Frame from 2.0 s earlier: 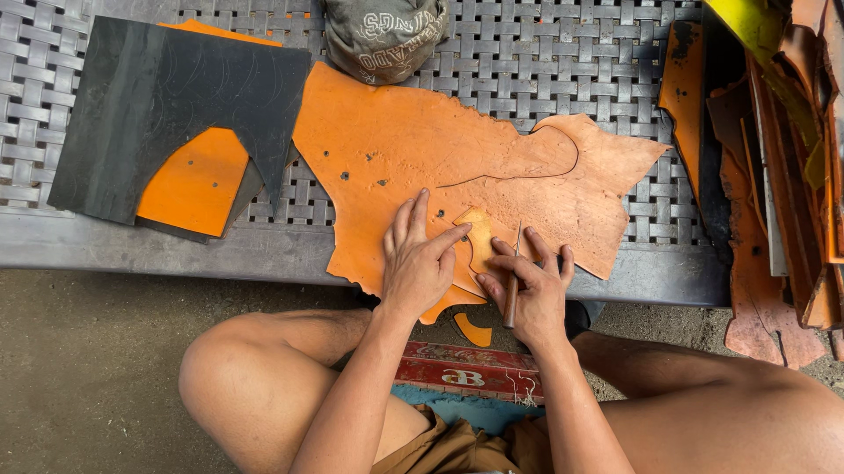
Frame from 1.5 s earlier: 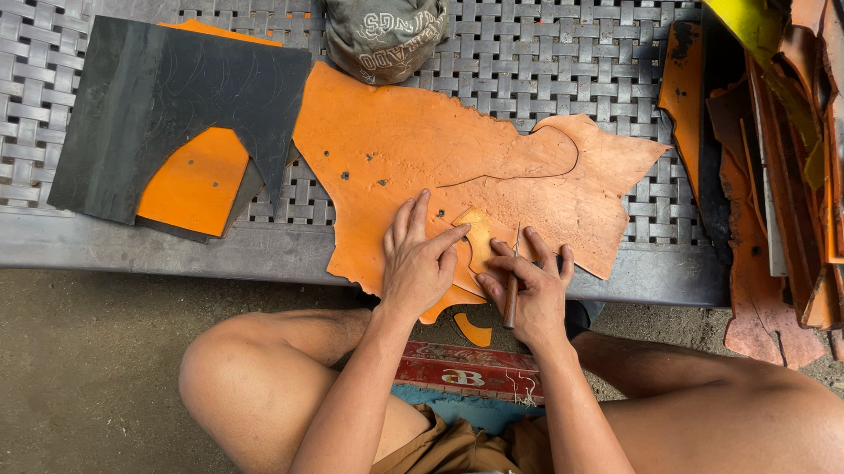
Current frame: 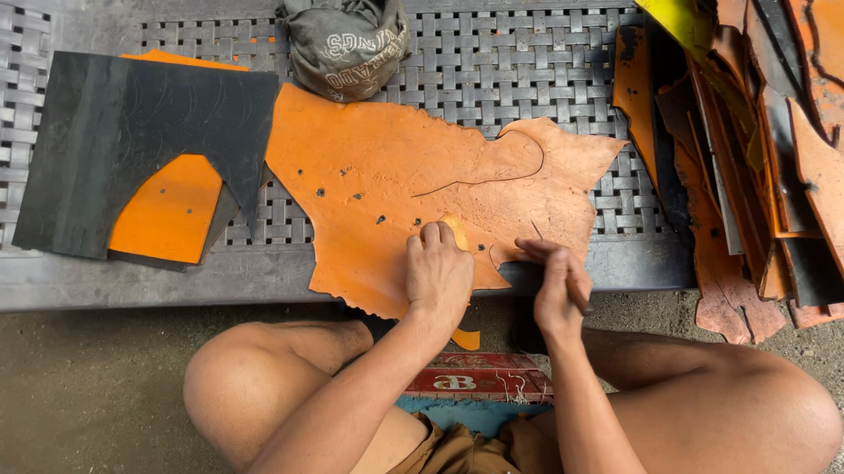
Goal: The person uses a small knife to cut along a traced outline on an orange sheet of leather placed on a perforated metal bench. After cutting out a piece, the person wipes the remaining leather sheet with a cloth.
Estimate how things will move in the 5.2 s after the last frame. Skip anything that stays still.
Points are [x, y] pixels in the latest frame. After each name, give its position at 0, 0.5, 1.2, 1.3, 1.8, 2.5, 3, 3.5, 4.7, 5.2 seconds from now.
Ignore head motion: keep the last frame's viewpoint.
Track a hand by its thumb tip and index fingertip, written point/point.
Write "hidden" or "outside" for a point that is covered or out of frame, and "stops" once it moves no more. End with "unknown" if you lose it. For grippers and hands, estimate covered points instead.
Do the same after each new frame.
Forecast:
wooden-handled awl: [567, 282] [508, 180] [510, 209] [512, 227] [531, 330] [477, 342] [711, 314] [428, 216] [418, 230] [448, 163]
left hand: [449, 268]/[438, 266] [462, 273]/[456, 276] [459, 271]/[454, 271] [459, 269]/[453, 267] [455, 266]/[452, 271] [471, 257]/[474, 254] [482, 258]/[476, 248] [486, 263]/[477, 249] [486, 256]/[471, 242] [479, 252]/[464, 238]
right hand: [558, 250]/[533, 247] [474, 169]/[472, 198] [474, 191]/[477, 221] [483, 206]/[487, 232] [502, 293]/[489, 307] [459, 318]/[462, 302] [702, 244]/[662, 221] [400, 238]/[427, 245] [376, 231]/[402, 225] [419, 177]/[437, 198]

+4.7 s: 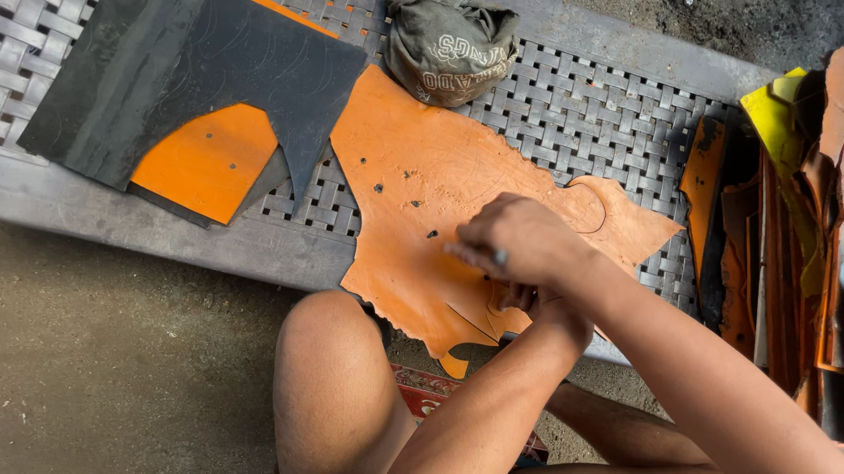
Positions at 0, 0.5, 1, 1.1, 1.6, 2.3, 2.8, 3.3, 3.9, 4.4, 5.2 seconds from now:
wooden-handled awl: [496, 261] [527, 198] [524, 205] [539, 199] [678, 349] [638, 360] [650, 329] [638, 327] [624, 350] [621, 346] [545, 330]
small curved yellow-orange template: [508, 269] [508, 269] [508, 269] [508, 269] [501, 266] [509, 274] [470, 280] [467, 279] [457, 263] [495, 270] [482, 275]
large ragged orange leather sheet: [468, 208] [468, 208] [468, 208] [468, 208] [468, 208] [468, 208] [468, 208] [481, 219] [466, 226] stops
left hand: [526, 295]/[512, 277] [522, 290]/[508, 272] [519, 289]/[506, 271] [519, 291]/[507, 271] [525, 297]/[512, 281] [517, 322]/[497, 282] [457, 312]/[441, 293] [446, 304]/[432, 296] [441, 291]/[427, 287] [496, 300]/[478, 272] [488, 298]/[488, 258]
right hand: [453, 249]/[478, 250] [494, 203]/[502, 228] [492, 212]/[506, 229] [511, 204]/[527, 218] [654, 317]/[655, 314] [614, 343]/[627, 329] [604, 328]/[647, 308] [589, 334]/[636, 312] [604, 333]/[613, 333] [606, 323]/[601, 313] [517, 328]/[533, 304]

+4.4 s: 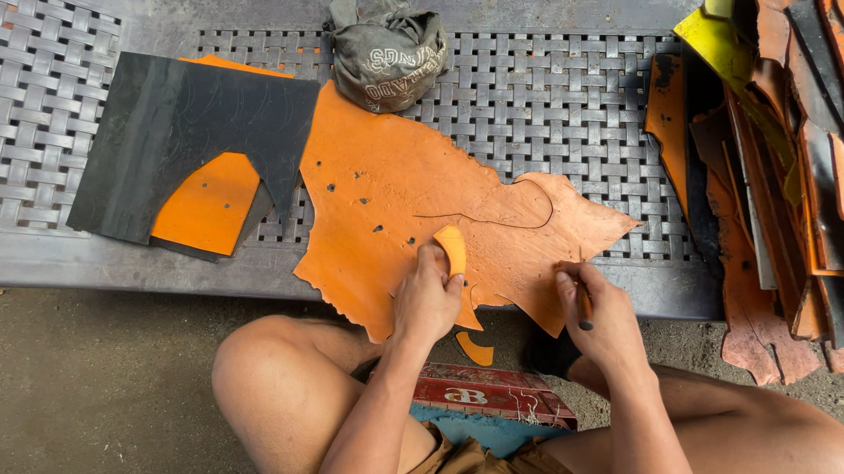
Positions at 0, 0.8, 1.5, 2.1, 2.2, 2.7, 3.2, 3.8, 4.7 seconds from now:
wooden-handled awl: [583, 295] [508, 294] [504, 280] [503, 279] [503, 279] [502, 279] [502, 279] [503, 279] [497, 193]
small curved yellow-orange template: [454, 249] [444, 256] [444, 254] [442, 254] [441, 254] [440, 254] [440, 255] [443, 253] [446, 230]
left hand: [458, 276]/[438, 254] [452, 276]/[445, 240] [457, 267]/[440, 231] [459, 271]/[434, 229] [459, 271]/[435, 229] [435, 265]/[431, 230] [434, 263]/[433, 229] [456, 269]/[435, 227] [454, 274]/[454, 247]
right hand: [561, 275]/[560, 268] [481, 298]/[492, 272] [476, 275]/[482, 259] [474, 274]/[480, 258] [474, 274]/[480, 258] [472, 274]/[480, 259] [471, 275]/[480, 259] [471, 276]/[481, 258] [468, 180]/[462, 209]

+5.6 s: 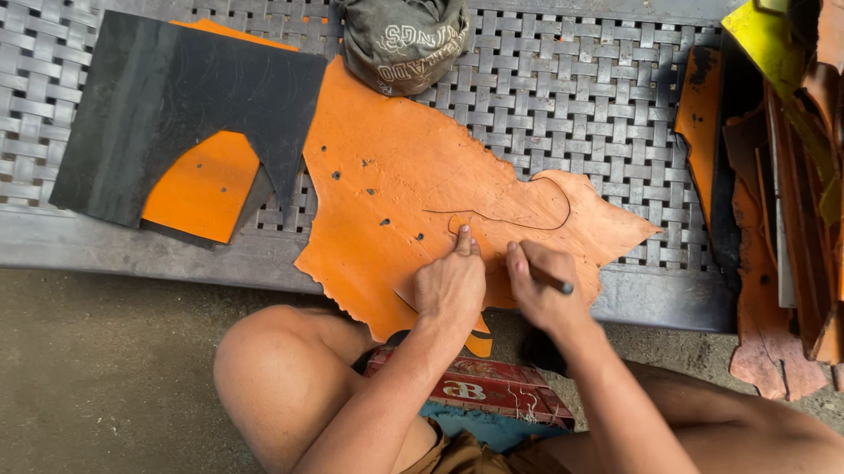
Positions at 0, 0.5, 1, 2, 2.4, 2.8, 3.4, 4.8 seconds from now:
wooden-handled awl: [538, 275] [547, 317] [526, 311] [457, 220] [443, 215] [442, 221] [423, 262] [411, 186]
left hand: [461, 270]/[464, 239] [474, 252]/[472, 259] [479, 263]/[479, 261] [511, 251]/[503, 239] [511, 257]/[503, 241] [508, 257]/[499, 238] [499, 259]/[491, 235] [504, 253]/[489, 240]
right hand: [512, 246]/[519, 271] [526, 284]/[506, 295] [500, 280]/[491, 299] [430, 244]/[443, 245] [419, 243]/[443, 248] [419, 250]/[445, 255] [429, 265]/[439, 253] [400, 212]/[424, 209]

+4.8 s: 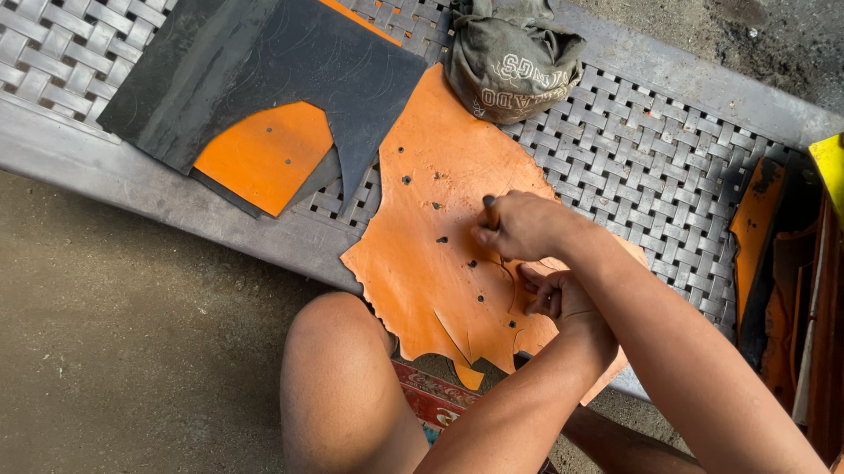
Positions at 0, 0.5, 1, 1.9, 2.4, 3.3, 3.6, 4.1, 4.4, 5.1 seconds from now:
wooden-handled awl: [492, 215] [547, 195] [702, 418] [643, 431] [647, 433] [588, 375] stops
small curved yellow-orange template: [514, 274] [514, 274] [450, 292] [507, 322] [554, 327] [568, 315] stops
left hand: [558, 303]/[544, 285] [553, 303]/[539, 288] [472, 334]/[469, 343] [493, 321]/[495, 310] [539, 338]/[536, 305] [557, 344]/[555, 302] [558, 344]/[556, 299] [558, 344]/[552, 302] stops
right hand: [476, 236]/[496, 240] [524, 202]/[530, 218] [674, 374]/[675, 374] [620, 405]/[622, 397] [630, 396]/[629, 383] [559, 358]/[572, 338] stops

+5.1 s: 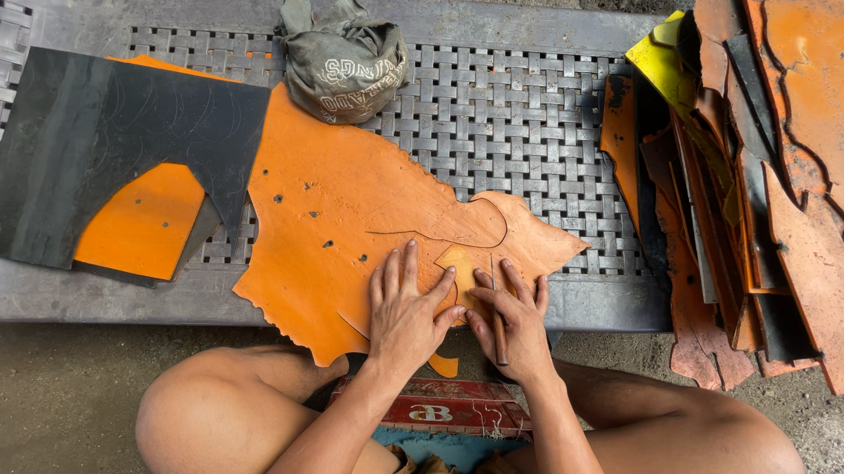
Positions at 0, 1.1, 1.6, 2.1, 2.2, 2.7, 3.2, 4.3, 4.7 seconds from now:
wooden-handled awl: [498, 323] [498, 321] [498, 321] [545, 248] [525, 226] [498, 209] [513, 252] [472, 384] [553, 376]
left hand: [462, 309]/[452, 274] [444, 298]/[450, 272] [460, 304]/[450, 270] [446, 306]/[453, 272] [445, 301]/[453, 269] [443, 301]/[451, 272] [440, 303]/[448, 271] [471, 286]/[468, 289] [472, 292]/[472, 292]
right hand: [468, 319]/[473, 293] [469, 317]/[471, 294] [465, 316]/[471, 292] [529, 222]/[501, 229] [508, 204]/[485, 228] [467, 199]/[465, 233] [486, 234]/[480, 256] [457, 354]/[458, 337] [541, 331]/[539, 315]

